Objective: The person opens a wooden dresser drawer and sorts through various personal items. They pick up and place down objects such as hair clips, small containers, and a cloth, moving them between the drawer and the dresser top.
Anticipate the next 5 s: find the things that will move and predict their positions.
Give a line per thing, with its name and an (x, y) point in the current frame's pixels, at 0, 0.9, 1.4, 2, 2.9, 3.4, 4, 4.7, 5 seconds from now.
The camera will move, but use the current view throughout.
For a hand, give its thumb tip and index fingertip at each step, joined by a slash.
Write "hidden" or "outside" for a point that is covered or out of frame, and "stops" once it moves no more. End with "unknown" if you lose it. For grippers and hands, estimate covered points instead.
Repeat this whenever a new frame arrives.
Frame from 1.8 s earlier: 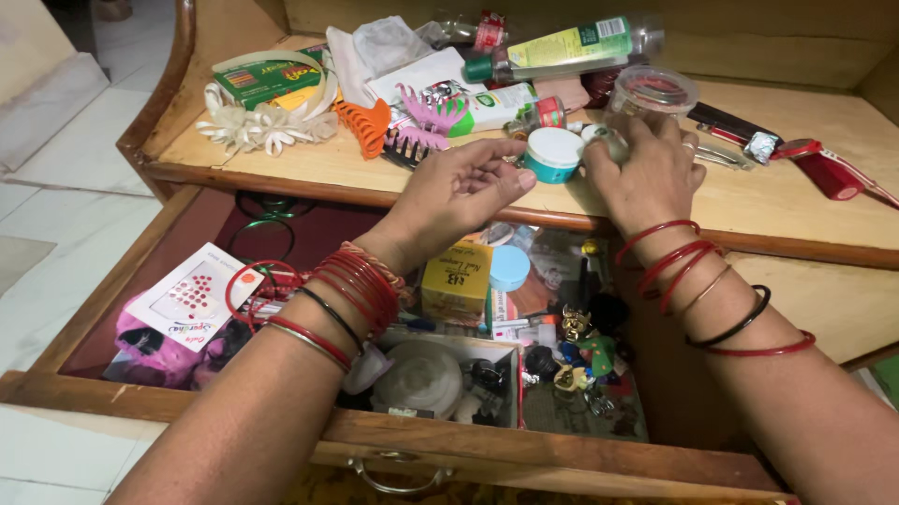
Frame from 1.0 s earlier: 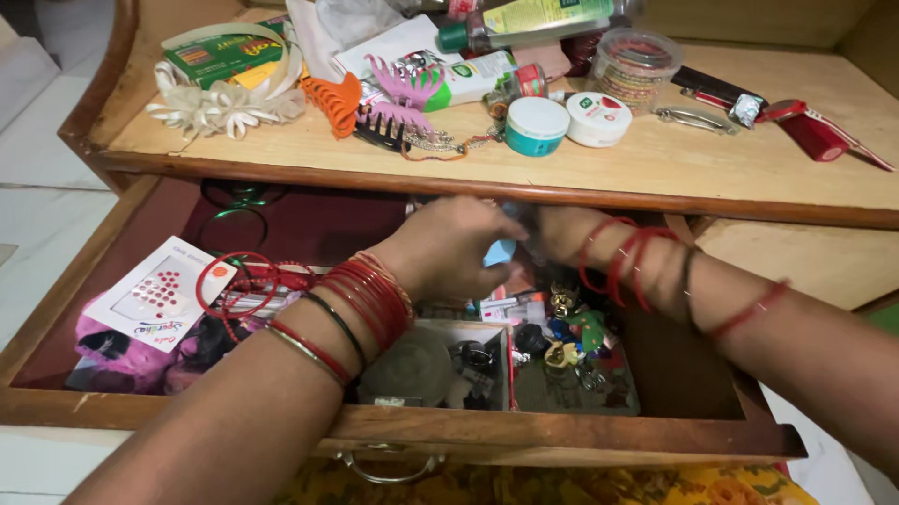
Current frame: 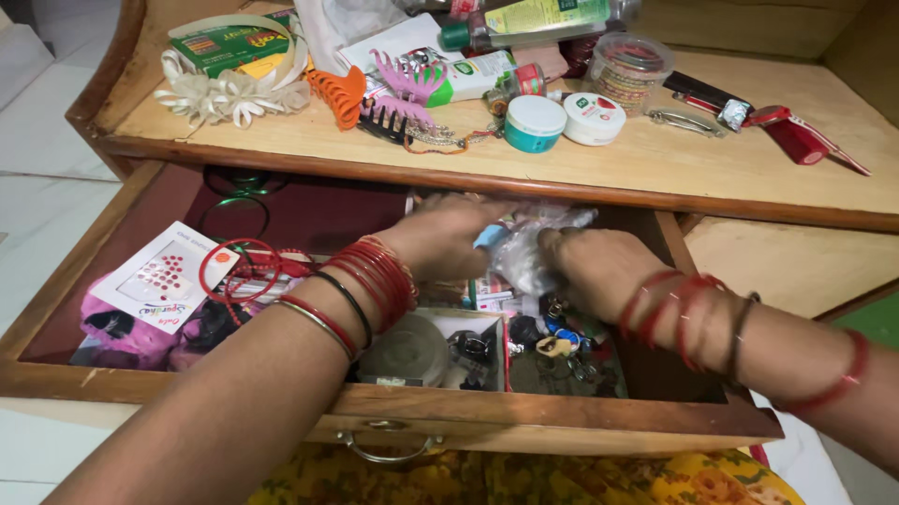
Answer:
clear plastic bag of medicine strips: (531, 247) (486, 124) (481, 97) (498, 116) (491, 109) (484, 125) (453, 138) (480, 128) (481, 129)
left hand: (488, 256)/(513, 202) (474, 117)/(476, 85) (457, 142)/(455, 77) (479, 177)/(488, 149) (459, 142)/(455, 116) (467, 132)/(454, 113) (434, 119)/(426, 50) (466, 110)/(474, 125) (469, 113)/(477, 113)
right hand: (569, 285)/(560, 256) (521, 145)/(512, 127) (537, 96)/(521, 107) (558, 93)/(524, 119) (554, 95)/(525, 96) (507, 120)/(519, 111) (469, 183)/(484, 103) (520, 137)/(493, 128) (525, 127)/(495, 132)

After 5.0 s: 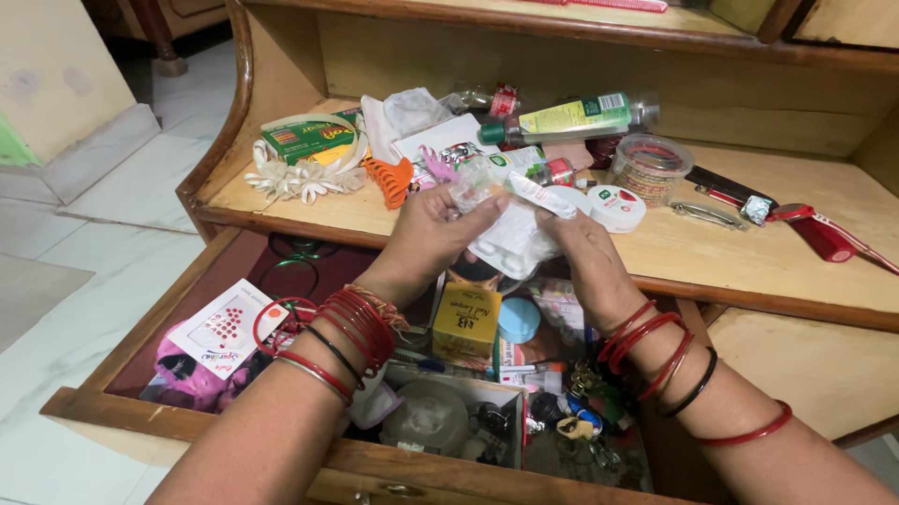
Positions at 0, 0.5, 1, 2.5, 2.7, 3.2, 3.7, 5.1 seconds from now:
clear plastic bag of medicine strips: (510, 219) (510, 221) (501, 222) (501, 231) (503, 235) (505, 236) (507, 230) (512, 221)
left hand: (499, 207)/(507, 206) (489, 197)/(489, 218) (480, 194)/(476, 185) (496, 211)/(500, 152) (498, 217)/(488, 141) (497, 214)/(480, 130) (496, 235)/(482, 145) (488, 214)/(495, 179)
right hand: (550, 219)/(524, 220) (538, 229)/(526, 214) (527, 234)/(530, 199) (526, 235)/(531, 178) (522, 242)/(523, 187) (516, 247)/(518, 195) (521, 237)/(524, 195) (532, 226)/(537, 187)

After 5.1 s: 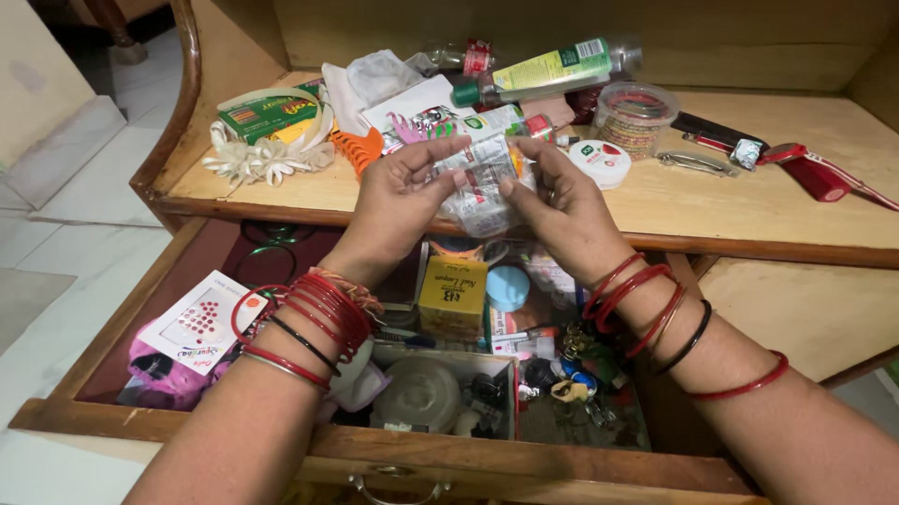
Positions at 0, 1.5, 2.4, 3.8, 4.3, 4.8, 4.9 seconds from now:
clear plastic bag of medicine strips: (485, 182) (561, 128) stops
bunch of green and black keychains: (587, 358) (587, 358) (587, 358) (572, 355) (561, 347) (587, 316) (598, 307)
small clear bottle with red label: (537, 128) (527, 161) (523, 154) stops
round blue keychain: hidden hidden hidden hidden (545, 370) (559, 362) (561, 361)
left hand: (459, 177)/(463, 139) (531, 226)/(536, 181) (550, 280)/(556, 253) (543, 339)/(549, 312) (543, 347)/(571, 276) (578, 340)/(588, 259) (582, 318)/(590, 254)
right hand: (505, 187)/(508, 144) (618, 123)/(618, 102) (555, 213)/(561, 202) (597, 388)/(527, 320) (577, 368)/(537, 346) (594, 357)/(543, 319) (605, 346)/(551, 309)

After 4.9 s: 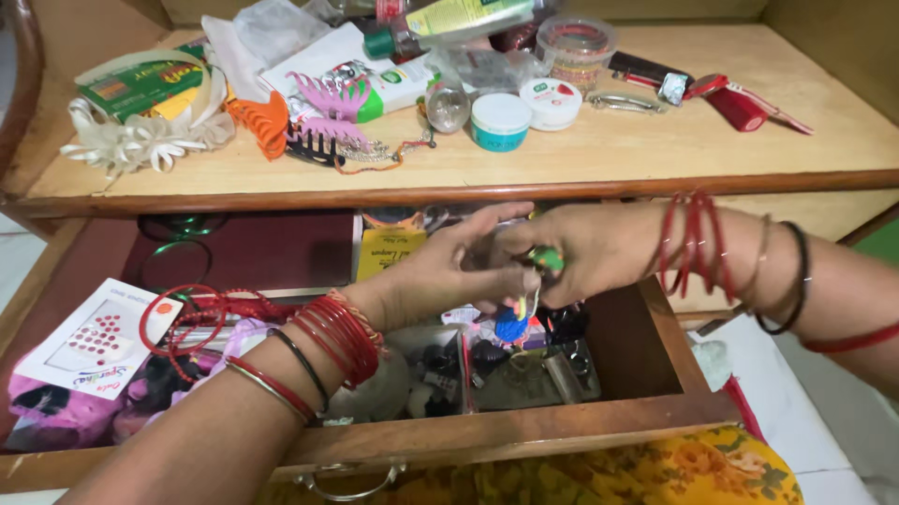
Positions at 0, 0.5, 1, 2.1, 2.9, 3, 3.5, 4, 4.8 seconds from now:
bunch of green and black keychains: (539, 267) (589, 183) (525, 173) (605, 105) (613, 128) stops
small jar with light blue lid: (453, 248) (453, 248) (453, 248) hidden hidden hidden (466, 261) (459, 253) (461, 252)
left hand: (523, 281)/(528, 211) (501, 214)/(524, 190) (483, 152)/(506, 134) (511, 256)/(516, 208) (478, 264)/(494, 241) (477, 262)/(495, 243) (457, 282)/(469, 252) (453, 295)/(459, 262) (456, 297)/(463, 261)
right hand: (551, 304)/(495, 273) (592, 198)/(540, 171) (519, 177)/(492, 137) (600, 98)/(604, 80) (560, 295)/(546, 286) (562, 281)/(553, 276) (531, 277)/(489, 240) (546, 307)/(482, 281) (534, 263)/(506, 237)

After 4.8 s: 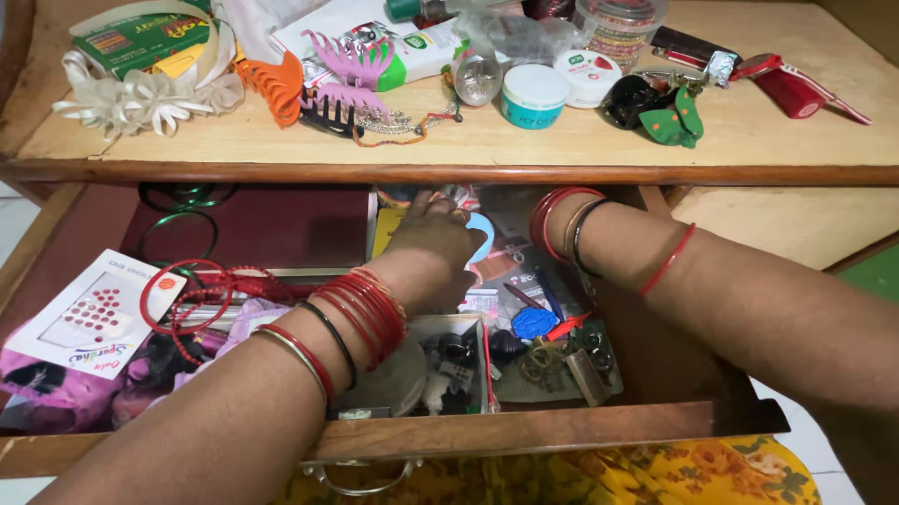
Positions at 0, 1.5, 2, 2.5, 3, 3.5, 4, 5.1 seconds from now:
flat clear bindi packets: hidden hidden hidden (526, 265) (593, 272) (609, 270) (537, 101) (488, 134)
left hand: (471, 283)/(479, 245) (462, 281)/(471, 252) (465, 283)/(473, 246) (470, 257)/(487, 198) (504, 205)/(514, 231) (541, 221)/(532, 244) (443, 95)/(456, 115) (482, 177)/(470, 118)
right hand: (549, 250)/(520, 221) (494, 285)/(483, 226) (513, 253)/(494, 231) (500, 263)/(500, 256) (537, 239)/(519, 242) (551, 210)/(532, 209) (568, 119)/(555, 122) (526, 151)/(524, 110)

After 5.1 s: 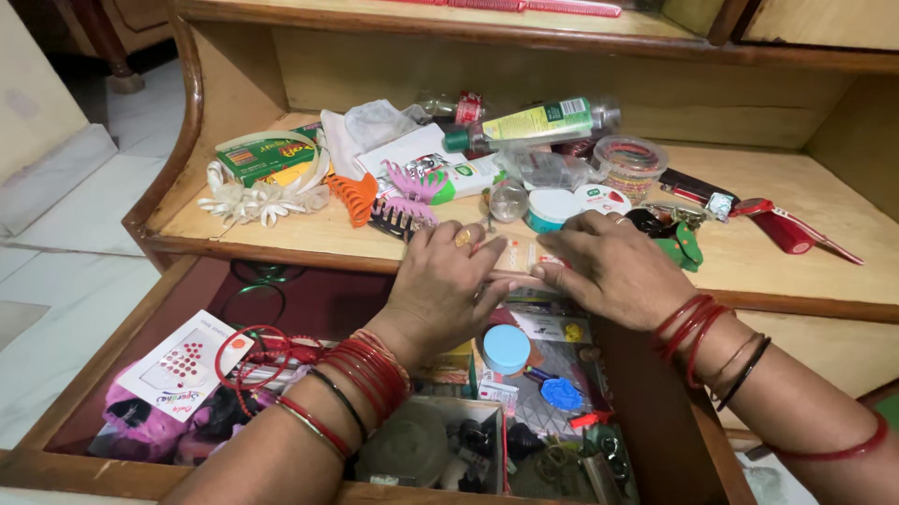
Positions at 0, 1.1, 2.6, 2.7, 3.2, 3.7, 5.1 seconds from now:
flat clear bindi packets: (517, 255) (521, 206) (538, 225) stops
white cream jar: (604, 201) (589, 171) (587, 185) stops
teal jar with white lid: (552, 209) (552, 182) (545, 201) stops
small clear bottle with red label: (507, 201) (508, 181) (503, 195) stops
pink claw hair clip: (413, 195) (389, 176) (393, 183) stops
small jar with light blue lid: (506, 348) (506, 348) (506, 348) (506, 348) (506, 348) (510, 355) (588, 381)
round blue keychain: (560, 394) (560, 394) (560, 394) (560, 394) (560, 394) (560, 394) (515, 383)
left hand: (510, 288)/(503, 242) (513, 238)/(496, 199) (513, 252)/(495, 237) (512, 252)/(495, 239) (511, 250)/(493, 240) (511, 250)/(497, 236) (546, 271)/(535, 266)
right hand: (548, 270)/(547, 237) (562, 209)/(566, 205) (561, 234)/(584, 236) (560, 237)/(584, 242) (529, 371)/(515, 338) (506, 369)/(489, 328) (533, 390)/(521, 368)

